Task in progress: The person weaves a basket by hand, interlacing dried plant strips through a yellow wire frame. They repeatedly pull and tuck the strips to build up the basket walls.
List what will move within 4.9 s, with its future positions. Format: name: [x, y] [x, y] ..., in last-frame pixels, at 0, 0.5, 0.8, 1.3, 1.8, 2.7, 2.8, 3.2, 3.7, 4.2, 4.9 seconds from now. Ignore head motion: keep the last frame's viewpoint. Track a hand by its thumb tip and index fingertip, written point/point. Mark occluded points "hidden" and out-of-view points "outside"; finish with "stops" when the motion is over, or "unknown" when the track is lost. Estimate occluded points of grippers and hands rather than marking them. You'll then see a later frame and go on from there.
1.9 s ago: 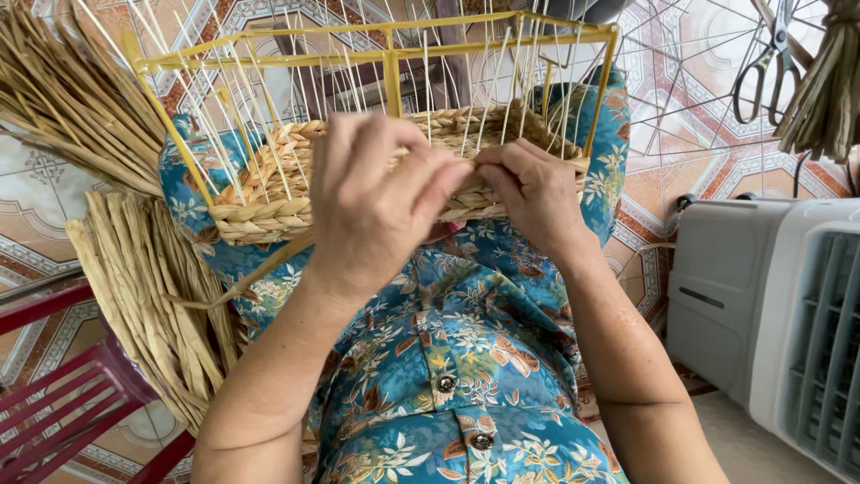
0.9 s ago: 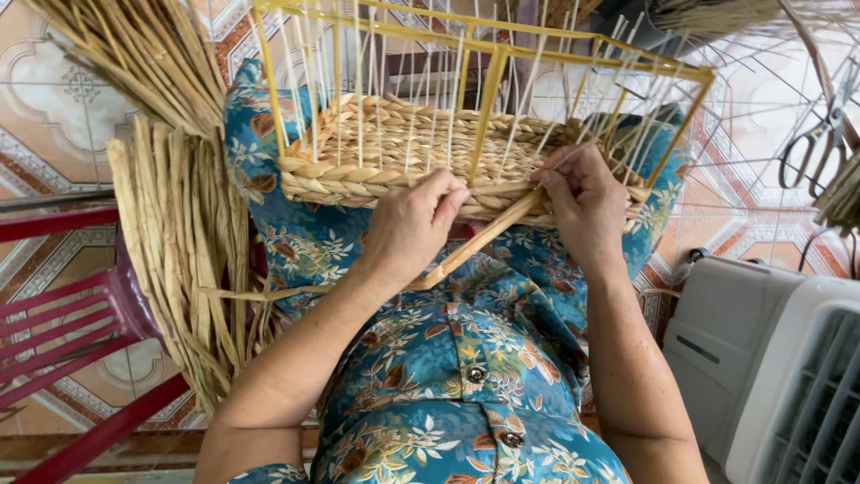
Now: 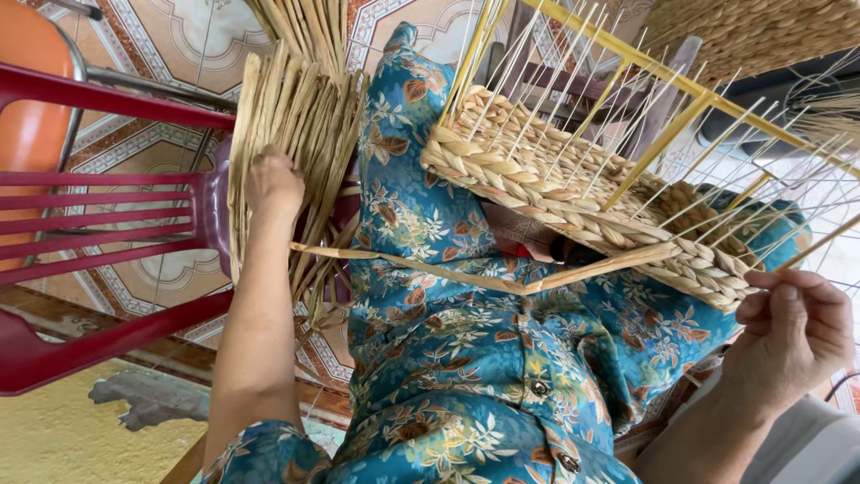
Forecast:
woven basket with yellow wire frame: [611, 161] [632, 156] [685, 166] [638, 164] [625, 162] [621, 161] [625, 162] [627, 167] [640, 169] [619, 150] [615, 161]
tan dried plant strip: [490, 282] [490, 282] [490, 282] [490, 282] [490, 282] [375, 244] [363, 224] [378, 222] [540, 220] [530, 235] [546, 249]
pale yellow dried plant strip: [275, 175] [368, 104] [531, 224] [507, 207] [499, 217] [499, 218] [473, 216] [472, 218] [502, 57] [716, 100] [616, 234]
left hand: [293, 176]/[281, 160] [331, 142]/[333, 113] [526, 230]/[578, 215] [673, 246]/[686, 226] [675, 239]/[678, 229] [623, 248]/[683, 216] [608, 246]/[647, 223] [641, 228]/[643, 217] [683, 183]/[682, 167] [691, 196]/[672, 208] [604, 247]/[596, 227]
right hand: [793, 285]/[795, 282] [765, 277]/[756, 260] [692, 269]/[701, 253] [755, 254]/[760, 234] [692, 259]/[702, 261] [688, 222]/[695, 220] [734, 221]/[738, 218] [664, 231]/[672, 222] [666, 227]/[676, 223] [684, 227]/[687, 223] [665, 215]/[676, 212]

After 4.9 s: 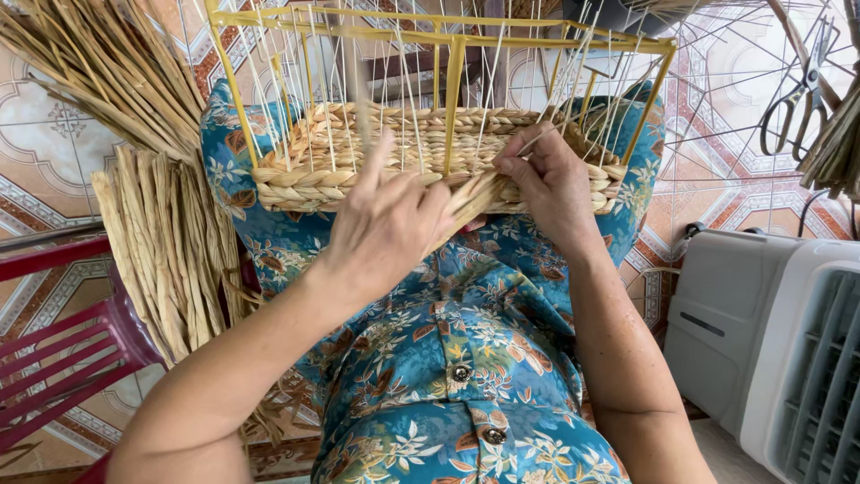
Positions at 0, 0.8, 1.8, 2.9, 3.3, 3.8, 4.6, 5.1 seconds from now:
woven basket with yellow wire frame: [437, 128] [440, 125] [441, 122] [454, 120] [456, 126] [451, 126] [446, 123] [470, 138]
tan dried plant strip: [457, 222] [287, 205] [447, 178] [305, 118] [365, 48] [492, 71] [299, 171] [301, 219]
pale yellow dried plant strip: [464, 195] [320, 211] [313, 266] [280, 249] [463, 202] [422, 256] [406, 255] [406, 255]
left hand: [453, 213]/[432, 199] [441, 175]/[452, 153] [485, 199]/[467, 120] [475, 211]/[453, 176] [463, 177]/[455, 175] [435, 145]/[431, 126] [157, 182]/[187, 157] [325, 261]/[299, 230]
right hand: [504, 156]/[511, 150] [486, 189]/[484, 157] [489, 170]/[489, 166] [478, 155]/[485, 145] [486, 148]/[496, 134] [469, 164]/[466, 149] [648, 142]/[636, 124] [671, 139]/[652, 128]

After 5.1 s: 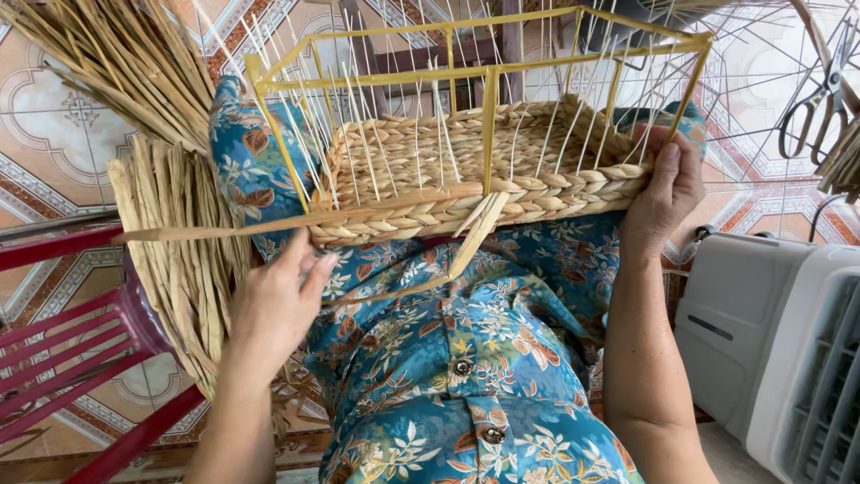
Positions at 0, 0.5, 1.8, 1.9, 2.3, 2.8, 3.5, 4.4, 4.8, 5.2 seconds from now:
woven basket with yellow wire frame: [477, 141] [474, 128] stops
tan dried plant strip: [309, 219] [259, 194] [446, 202] [460, 203] [435, 219] [361, 286] [218, 127] [252, 243] [211, 245] [226, 177]
pale yellow dried plant strip: [454, 273] [321, 240] [357, 151] [289, 162] [282, 191] [370, 206] [254, 249] [398, 238] [233, 259] [318, 96]
left hand: [332, 261]/[306, 230] [454, 183]/[453, 171] [472, 213]/[468, 176] [460, 197]/[445, 161] [440, 188]/[419, 164] [328, 214]/[324, 200] [416, 182]/[394, 162] [371, 201]/[356, 189] [377, 215]/[386, 203] [407, 161]/[406, 175]
right hand: [676, 144]/[657, 133] [547, 167]/[546, 140] [461, 173]/[455, 156] [464, 174]/[458, 167] [453, 177]/[457, 149] [457, 163]/[468, 157] [445, 172]/[447, 161] [443, 170]/[441, 156] [429, 185]/[423, 166] [431, 169]/[432, 160]

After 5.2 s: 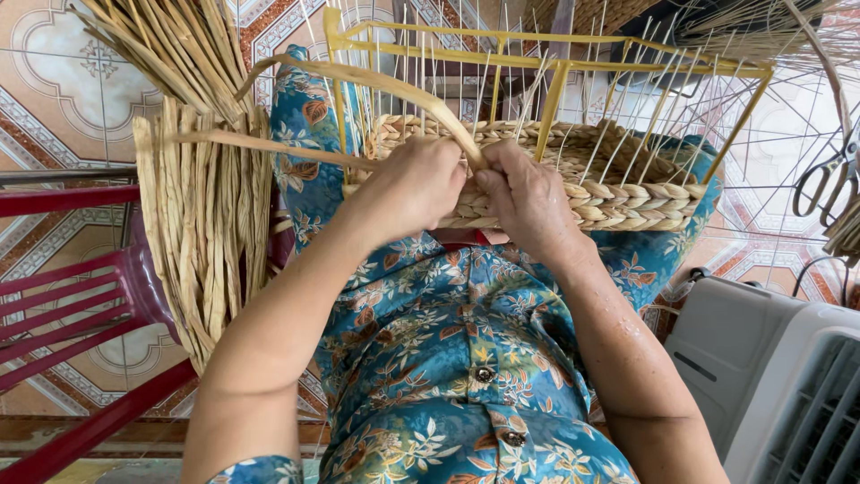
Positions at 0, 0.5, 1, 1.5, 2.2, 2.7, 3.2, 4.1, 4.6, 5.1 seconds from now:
tan dried plant strip: [282, 148] [267, 271] [236, 272] [243, 223] [253, 152] [282, 205] [243, 158] [380, 215] [205, 171] [435, 87]
pale yellow dried plant strip: [383, 83] [381, 223] [244, 150] [230, 168] [228, 217] [237, 265] [396, 86] [385, 196] [183, 291] [212, 187]
left hand: [463, 161]/[457, 175] [460, 190]/[473, 155] [401, 206]/[392, 185] [429, 181]/[415, 160] [425, 190]/[409, 147] [413, 225]/[418, 180] [428, 176]/[408, 179] [362, 194]/[345, 187] [386, 194]/[376, 171] [421, 152]/[415, 159]
right hand: [483, 172]/[486, 165] [475, 169]/[464, 158] [468, 171]/[474, 161] [452, 180]/[452, 168] [451, 179]/[444, 168] [467, 150]/[467, 144] [442, 169]/[446, 158] [432, 168]/[433, 159] [414, 194]/[410, 168] [434, 166]/[432, 154]

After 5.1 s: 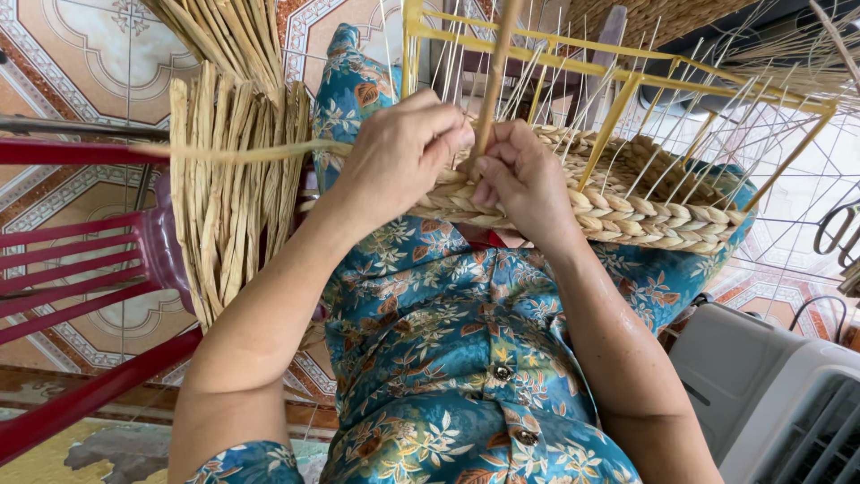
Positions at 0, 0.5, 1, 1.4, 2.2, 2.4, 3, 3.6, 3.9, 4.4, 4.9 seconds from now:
tan dried plant strip: [494, 81] [419, 178] [231, 200] [241, 198] [244, 256] [230, 200] [403, 148] [353, 79] [403, 60] [371, 118] [290, 155]
pale yellow dried plant strip: [255, 153] [423, 192] [217, 151] [482, 68] [247, 154] [256, 165] [263, 157] [283, 187] [389, 201] [381, 234] [349, 253]
left hand: [472, 145]/[463, 151] [410, 187]/[393, 164] [409, 171]/[403, 151] [443, 134]/[445, 143] [405, 210]/[397, 160] [386, 184]/[393, 169] [439, 38]/[434, 31] [387, 146]/[388, 142] [407, 148]/[424, 136] [348, 161]/[355, 155] [386, 195]/[380, 203]
right hand: [478, 161]/[478, 148] [458, 159]/[459, 150] [438, 179]/[439, 159] [462, 159]/[462, 146] [442, 143]/[445, 136] [440, 159]/[440, 147] [414, 172]/[422, 156] [425, 170]/[434, 146] [432, 151]/[442, 137] [425, 160]/[415, 145] [429, 162]/[410, 133]

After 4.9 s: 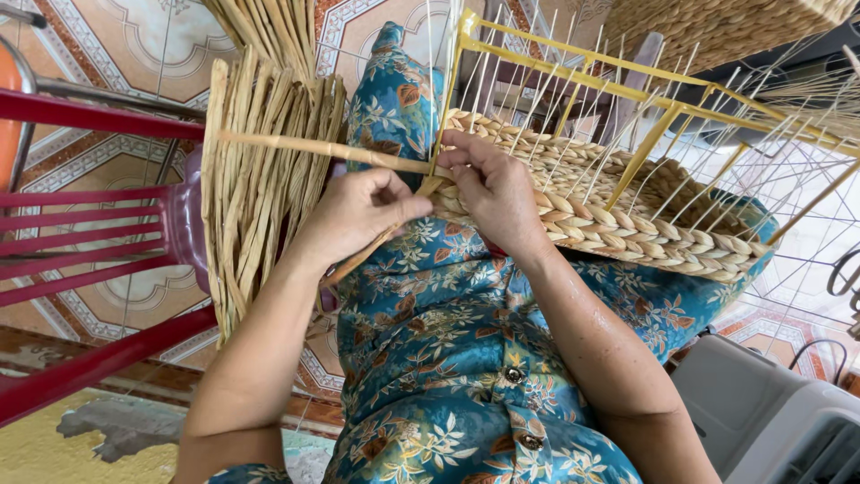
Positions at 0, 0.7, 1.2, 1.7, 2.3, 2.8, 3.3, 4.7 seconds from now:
woven basket with yellow wire frame: [611, 172] [621, 176] [581, 153] [605, 181] [662, 206] [608, 178] [603, 180] [601, 180]
tan dried plant strip: [322, 148] [395, 177] [429, 245] [582, 338] [582, 338] [601, 356] [603, 379] [557, 221]
pale yellow dried plant strip: [370, 249] [324, 251] [424, 171] [593, 213] [593, 213] [633, 204] [637, 265] [621, 286]
left hand: [414, 195]/[407, 202] [422, 166]/[420, 162] [393, 79]/[399, 32] [457, 204]/[453, 138] [507, 219]/[514, 172] [718, 283]/[700, 279] [643, 272]/[657, 255] [638, 297]/[648, 253]
right hand: [460, 166]/[444, 135] [428, 163]/[448, 151] [583, 264]/[600, 251] [705, 282]/[742, 240] [752, 298]/[791, 282] [726, 286]/[739, 281] [708, 290]/[713, 279] [682, 283]/[683, 272]

